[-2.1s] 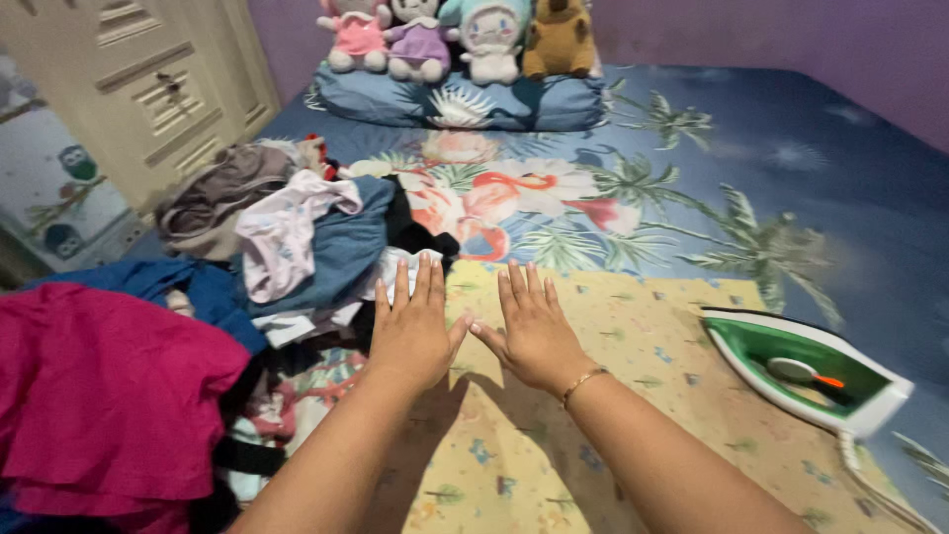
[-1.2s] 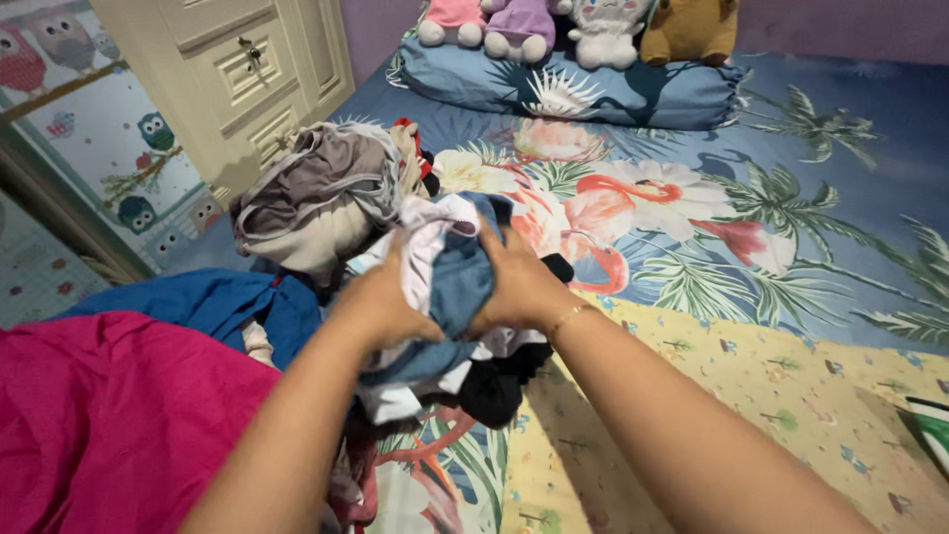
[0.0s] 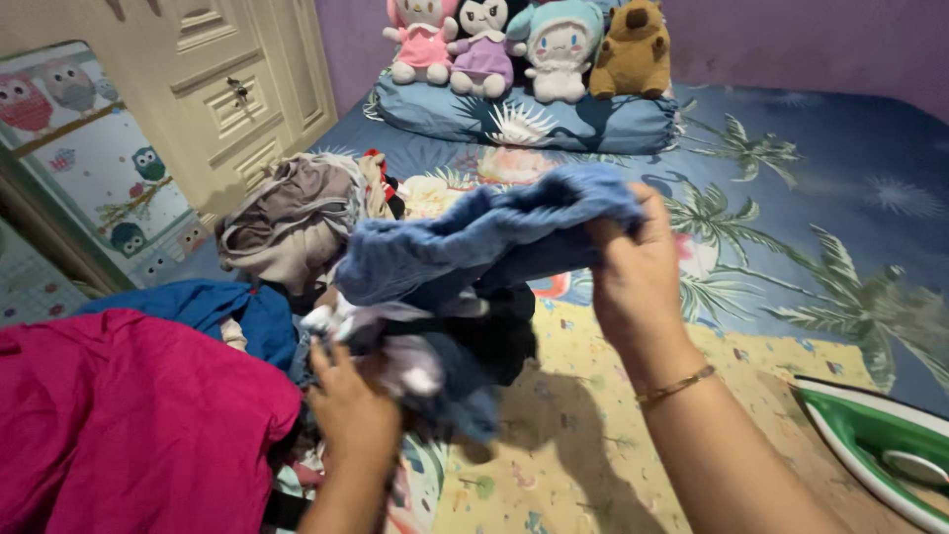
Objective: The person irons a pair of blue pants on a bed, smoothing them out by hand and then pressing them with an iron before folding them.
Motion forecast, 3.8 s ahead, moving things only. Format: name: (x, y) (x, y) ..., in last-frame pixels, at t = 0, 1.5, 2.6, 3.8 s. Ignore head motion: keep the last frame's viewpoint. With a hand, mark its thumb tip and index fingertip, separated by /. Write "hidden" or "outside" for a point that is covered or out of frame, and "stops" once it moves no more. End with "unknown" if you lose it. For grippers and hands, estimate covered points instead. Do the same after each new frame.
blue denim pants: (497, 237) (701, 406) hidden (841, 532)
pale pink printed garment: (403, 363) (341, 331) hidden (402, 440)
dark teal garment: (463, 393) (413, 343) hidden (428, 393)
black garment: (489, 329) (450, 295) hidden (453, 316)
left hand: (384, 386)/(376, 338) (459, 323)/(431, 295) (391, 358)/(425, 333) (580, 407)/(549, 403)
right hand: (593, 209)/(603, 187) (630, 417)/(639, 366) outside (860, 472)/(868, 467)

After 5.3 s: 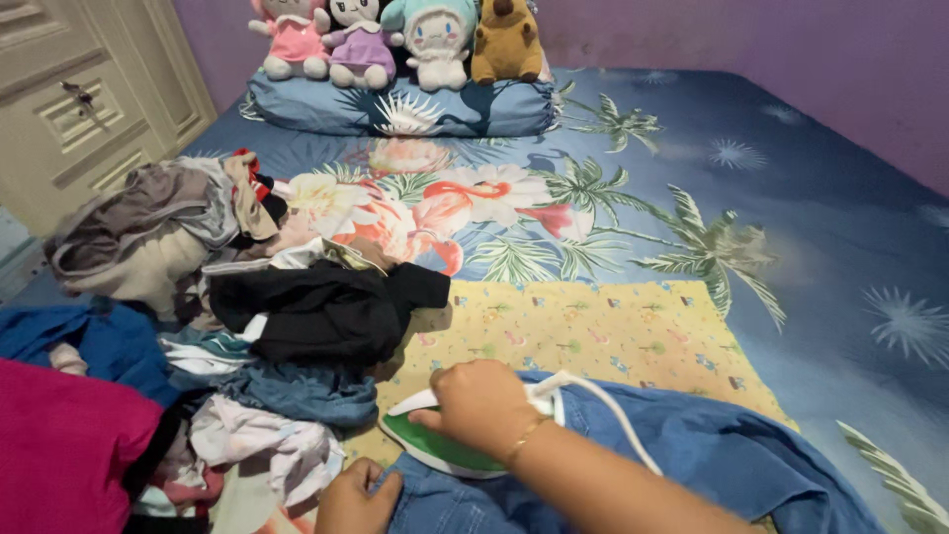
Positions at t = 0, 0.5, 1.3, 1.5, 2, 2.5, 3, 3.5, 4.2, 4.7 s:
green and white iron: (463, 430) (618, 459) (629, 487) (716, 473) (721, 451) (711, 454) (501, 407) (514, 420) (542, 406) (528, 433)
left hand: (398, 475)/(379, 481) (451, 377)/(427, 383) (517, 387)/(515, 387) (540, 459)/(528, 397) (532, 440)/(523, 409) (464, 395)/(468, 427) (446, 476)/(406, 464) (425, 381)/(404, 426) (435, 382)/(420, 395) (430, 378)/(409, 389)
right hand: (414, 425)/(453, 403) (577, 439)/(613, 418) (591, 487)/(621, 457) (664, 447)/(702, 438) (669, 410)/(711, 412) (660, 414)/(704, 412) (456, 394)/(493, 377) (465, 405)/(504, 391) (497, 383)/(538, 373) (484, 419)/(526, 404)

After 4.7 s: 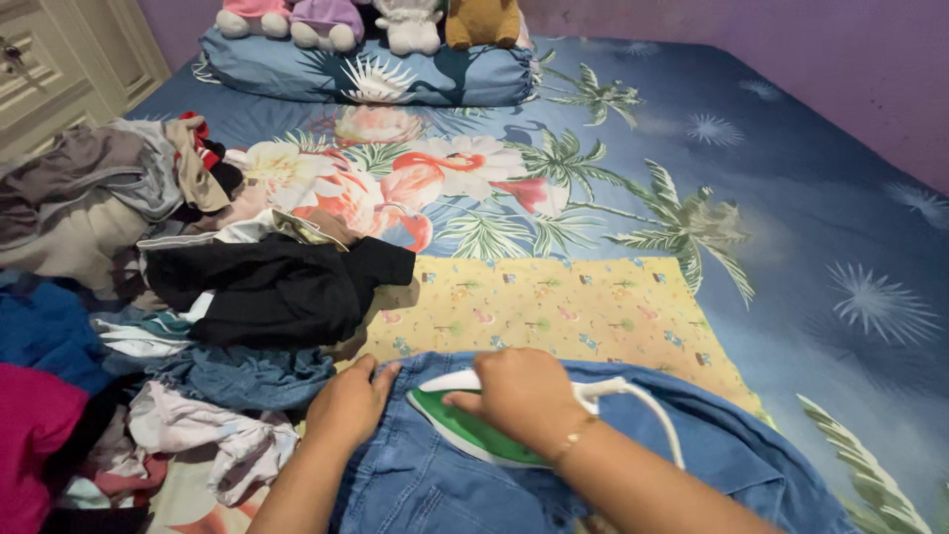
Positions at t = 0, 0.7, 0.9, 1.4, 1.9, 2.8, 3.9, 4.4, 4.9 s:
green and white iron: (497, 418) (512, 462) (536, 436) (407, 426) (459, 446) (599, 408) (572, 387) (647, 438) (698, 451)
left hand: (395, 363)/(374, 375) (366, 433)/(335, 422) (378, 457)/(335, 447) (350, 495)/(319, 496) (347, 482)/(317, 459) (500, 441)/(460, 350) (502, 456)/(453, 358) (450, 398)/(445, 362) (448, 398)/(445, 359)
right hand: (450, 406)/(493, 389) (459, 454)/(508, 425) (483, 429)/(533, 402) (350, 434)/(391, 401) (394, 444)/(436, 418) (553, 384)/(597, 380) (524, 362)/(565, 357) (603, 441)/(642, 407) (654, 463)/(683, 422)

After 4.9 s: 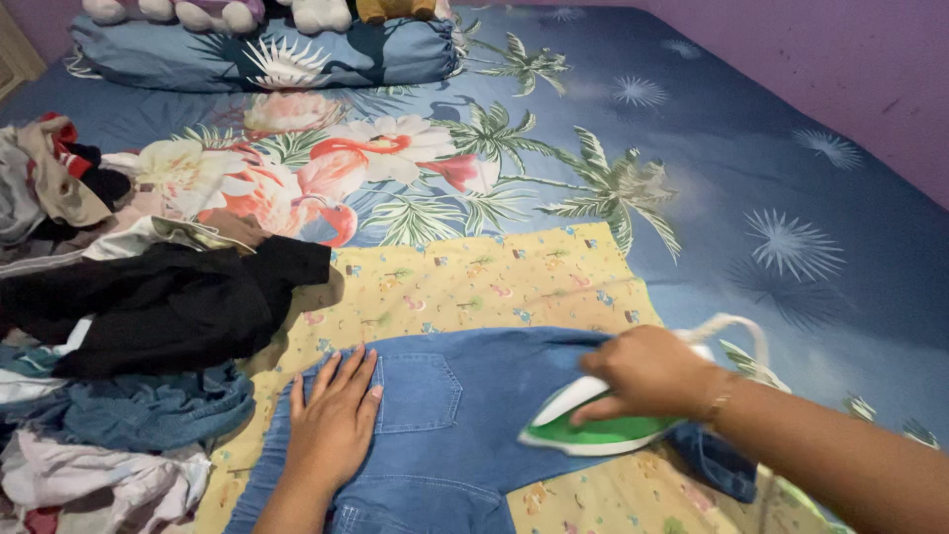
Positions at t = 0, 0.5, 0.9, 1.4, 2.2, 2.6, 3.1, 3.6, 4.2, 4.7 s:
green and white iron: (615, 408) (489, 348) (484, 379) (448, 391) (463, 432) (580, 378) (558, 323) (599, 297) (622, 295) (622, 295)
dark teal garment: (148, 408) (148, 408) (148, 408) (148, 408) (148, 408) (148, 408) (148, 408) (175, 391) (108, 379) (108, 379)
black garment: (175, 304) (175, 304) (175, 304) (175, 304) (175, 304) (175, 304) (175, 304) (114, 263) (105, 285) (105, 285)
left hand: (378, 390)/(373, 351) (378, 389)/(368, 351) (294, 361)/(325, 330) (268, 362)/(290, 335) (284, 358)/(308, 336) (415, 415)/(396, 354) (413, 412)/(384, 349) (213, 273)/(166, 240) (295, 289)/(292, 269) (297, 261)/(290, 233)
right hand: (575, 426)/(602, 382) (437, 325)/(478, 321) (432, 362)/(476, 346) (391, 376)/(437, 361) (404, 430)/(451, 407) (535, 367)/(576, 354) (511, 322)/(544, 299) (556, 284)/(600, 274) (524, 247)/(517, 242) (510, 240)/(505, 231)

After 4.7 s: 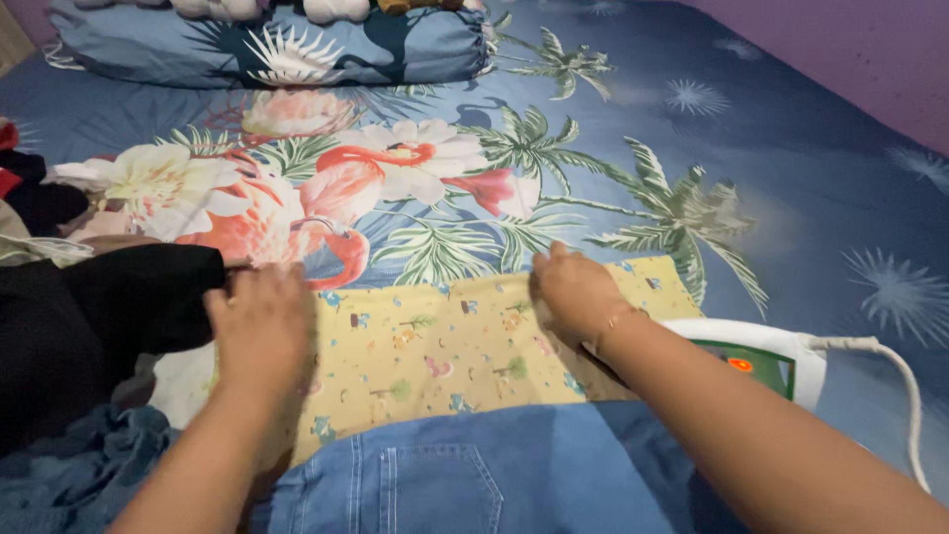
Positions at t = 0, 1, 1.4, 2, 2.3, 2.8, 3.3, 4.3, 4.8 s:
blue denim pants: (519, 475) (348, 509) (351, 530) outside stops
green and white iron: (719, 365) (719, 365) (719, 365) (699, 371) (687, 405) outside outside (487, 493) (483, 485)
left hand: (298, 315)/(290, 280) outside outside outside outside outside outside/(273, 469) (320, 529)/(311, 460) (325, 521)/(321, 453)
right hand: (553, 287)/(546, 274) (683, 476)/(738, 487) (693, 454)/(706, 445) (658, 350)/(710, 331) (665, 400)/(702, 380) outside outside (422, 481)/(495, 453) (414, 474)/(491, 438)

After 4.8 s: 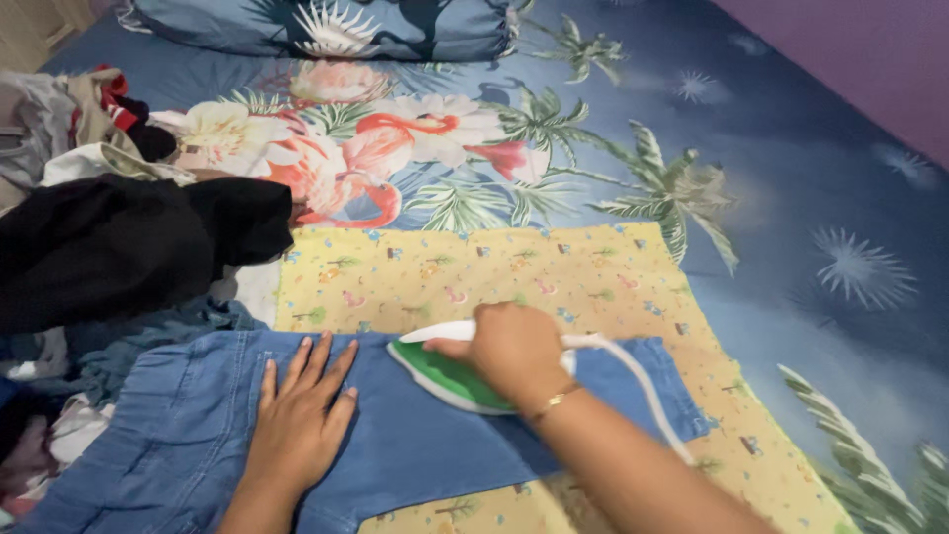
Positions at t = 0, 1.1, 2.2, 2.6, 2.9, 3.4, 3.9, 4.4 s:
green and white iron: (477, 368) (671, 372) (656, 365) (661, 367) (645, 365) (590, 358) (669, 344) (670, 378)
left hand: (351, 396)/(349, 347) (530, 357)/(520, 343) (532, 354)/(515, 348) (514, 350)/(498, 355) (513, 349)/(493, 351) (475, 349)/(453, 358) (477, 350)/(456, 360) (484, 341)/(469, 338)
right hand: (425, 353)/(486, 339) (629, 359)/(682, 348) (623, 356)/(680, 348) (626, 353)/(684, 345) (613, 357)/(667, 343) (554, 350)/(606, 336) (632, 328)/(685, 321) (632, 369)/(690, 360)

